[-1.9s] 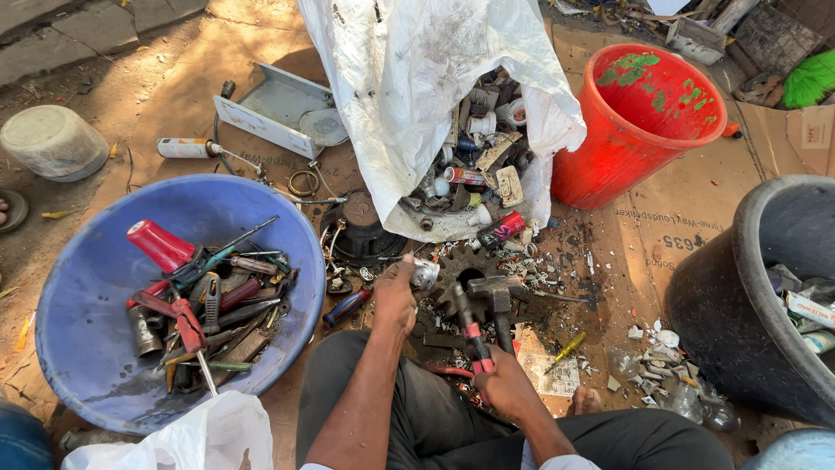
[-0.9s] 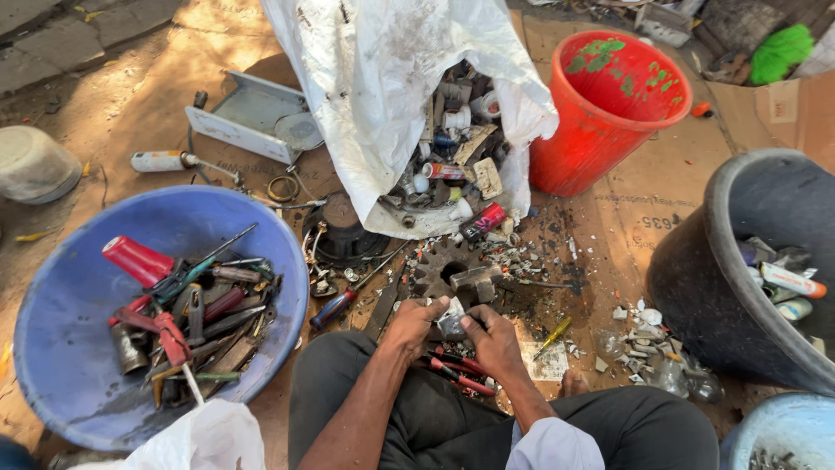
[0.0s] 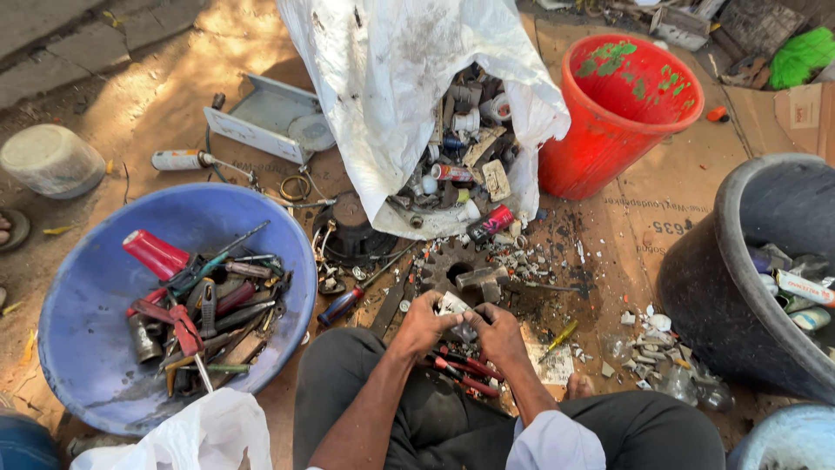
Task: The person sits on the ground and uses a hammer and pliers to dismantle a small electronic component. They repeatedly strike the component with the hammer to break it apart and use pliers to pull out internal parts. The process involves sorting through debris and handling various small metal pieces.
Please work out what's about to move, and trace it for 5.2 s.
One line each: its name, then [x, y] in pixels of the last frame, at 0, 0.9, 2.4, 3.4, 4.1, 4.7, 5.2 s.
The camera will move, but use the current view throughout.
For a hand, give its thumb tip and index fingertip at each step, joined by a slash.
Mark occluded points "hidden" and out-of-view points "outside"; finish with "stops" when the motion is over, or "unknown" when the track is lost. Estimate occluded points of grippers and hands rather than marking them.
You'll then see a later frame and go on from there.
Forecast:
small white and metal electrical component: [455, 312] [422, 282] [418, 281] [424, 282] [427, 282] [429, 283] [439, 278]
hammer with dark handle: [487, 290] [484, 315] [449, 282] [470, 272] [528, 301] [477, 287] [466, 317]
left hand: [459, 314]/[456, 305] [411, 284]/[413, 279] [400, 278]/[401, 275] [407, 279]/[398, 279] [408, 281]/[402, 284] [411, 277]/[405, 283] [424, 274]/[422, 262]
right hand: [468, 312]/[470, 318] [473, 318]/[480, 323] [457, 313]/[472, 297] [473, 306]/[492, 285] [496, 306]/[492, 305] [478, 309]/[489, 297] [480, 323]/[495, 299]

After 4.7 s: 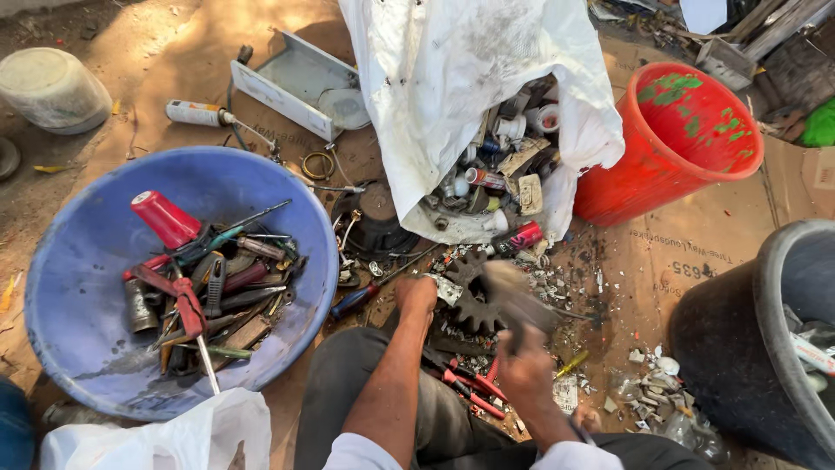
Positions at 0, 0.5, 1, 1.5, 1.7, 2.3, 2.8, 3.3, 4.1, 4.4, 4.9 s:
small white and metal electrical component: [445, 289] [461, 287] [436, 285] [427, 284] [428, 284] [427, 284] [440, 289] [430, 281] [447, 285] [440, 282] [445, 291]
pliers with red and black handles: [453, 379] [453, 379] [462, 362] [475, 359] [464, 361] [465, 360] [464, 366] [477, 354] [459, 380] stops
hammer with dark handle: [519, 313] [497, 340] [506, 335] [506, 335] [506, 335] [506, 335] [506, 335] [506, 335] [506, 335] [496, 326] [488, 325]
left hand: [428, 280]/[419, 284] [446, 281]/[444, 267] [426, 272]/[425, 254] [431, 264]/[422, 252] [432, 265]/[424, 255] [428, 265]/[417, 257] [439, 267]/[444, 263] [423, 259]/[416, 255] [440, 274]/[432, 264] [434, 271]/[425, 264] [439, 278]/[427, 279]
right hand: [506, 332]/[519, 321] [503, 345]/[523, 323] [464, 375]/[471, 382] [465, 395]/[462, 357] [459, 394]/[457, 365] [460, 393]/[456, 364] [468, 410]/[468, 394] [470, 385]/[471, 352] [487, 358]/[502, 341] [485, 350]/[497, 342] [484, 350]/[491, 351]

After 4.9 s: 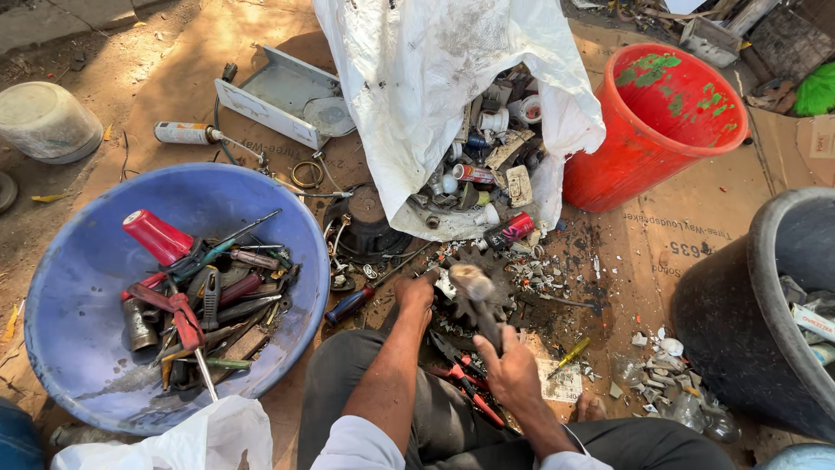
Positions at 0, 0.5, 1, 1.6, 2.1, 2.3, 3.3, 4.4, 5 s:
hammer with dark handle: [484, 313] [583, 335] [658, 338] [639, 331] [524, 301] [511, 306] [625, 299] [499, 306] [501, 311]
right hand: [482, 338]/[490, 339] [537, 349]/[522, 341] [611, 358]/[584, 330] [563, 334]/[552, 328] [511, 328]/[521, 328] [502, 326]/[511, 329] [563, 330]/[558, 320] [502, 334]/[516, 325] [504, 337]/[516, 336]

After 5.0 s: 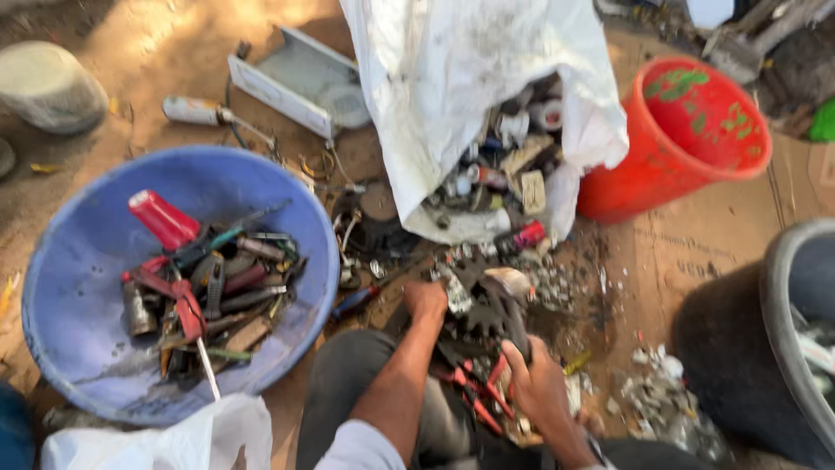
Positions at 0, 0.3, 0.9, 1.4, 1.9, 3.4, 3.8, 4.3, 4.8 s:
small white and metal electrical component: [454, 290] [456, 291] [474, 284] [463, 293] [441, 285] [501, 314] [457, 288] [463, 294] [466, 297]
pliers with red and black handles: [463, 380] [463, 380] [463, 380] [471, 372] [485, 373] [507, 363] [494, 359] [504, 365] [498, 384]
hammer with dark handle: [513, 320] [498, 323] [517, 344] [535, 354] stops
left hand: [450, 275]/[435, 283] [451, 277]/[433, 271] [466, 277]/[457, 261] [455, 285]/[449, 268] [437, 269]/[425, 248] [498, 320]/[504, 304] [461, 275]/[454, 264] [464, 275]/[461, 265] [465, 280]/[470, 266]
right hand: [514, 347]/[525, 346] [496, 349]/[511, 352] [510, 343]/[529, 331] [474, 395]/[483, 395] [482, 412]/[474, 384] [487, 383]/[497, 375] [494, 398]/[499, 369] [498, 404]/[495, 390] [501, 436]/[499, 419]

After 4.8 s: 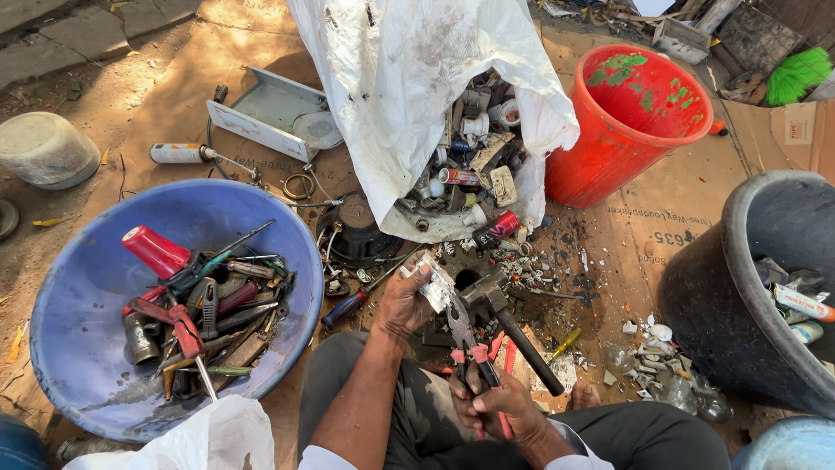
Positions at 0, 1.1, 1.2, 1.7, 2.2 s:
small white and metal electrical component: [433, 282] [436, 303] [433, 302] [440, 280] [489, 331]
pliers with red and black handles: [470, 354] [462, 370] [463, 369] [476, 357] [496, 387]
left hand: [429, 265]/[433, 253] [384, 265]/[422, 294] [391, 254]/[423, 286] [435, 274]/[438, 269] [484, 311]/[488, 305]
right hand: [481, 403]/[478, 388] [486, 424]/[478, 409] [484, 419]/[476, 405] [493, 394]/[484, 360] [506, 326]/[509, 312]

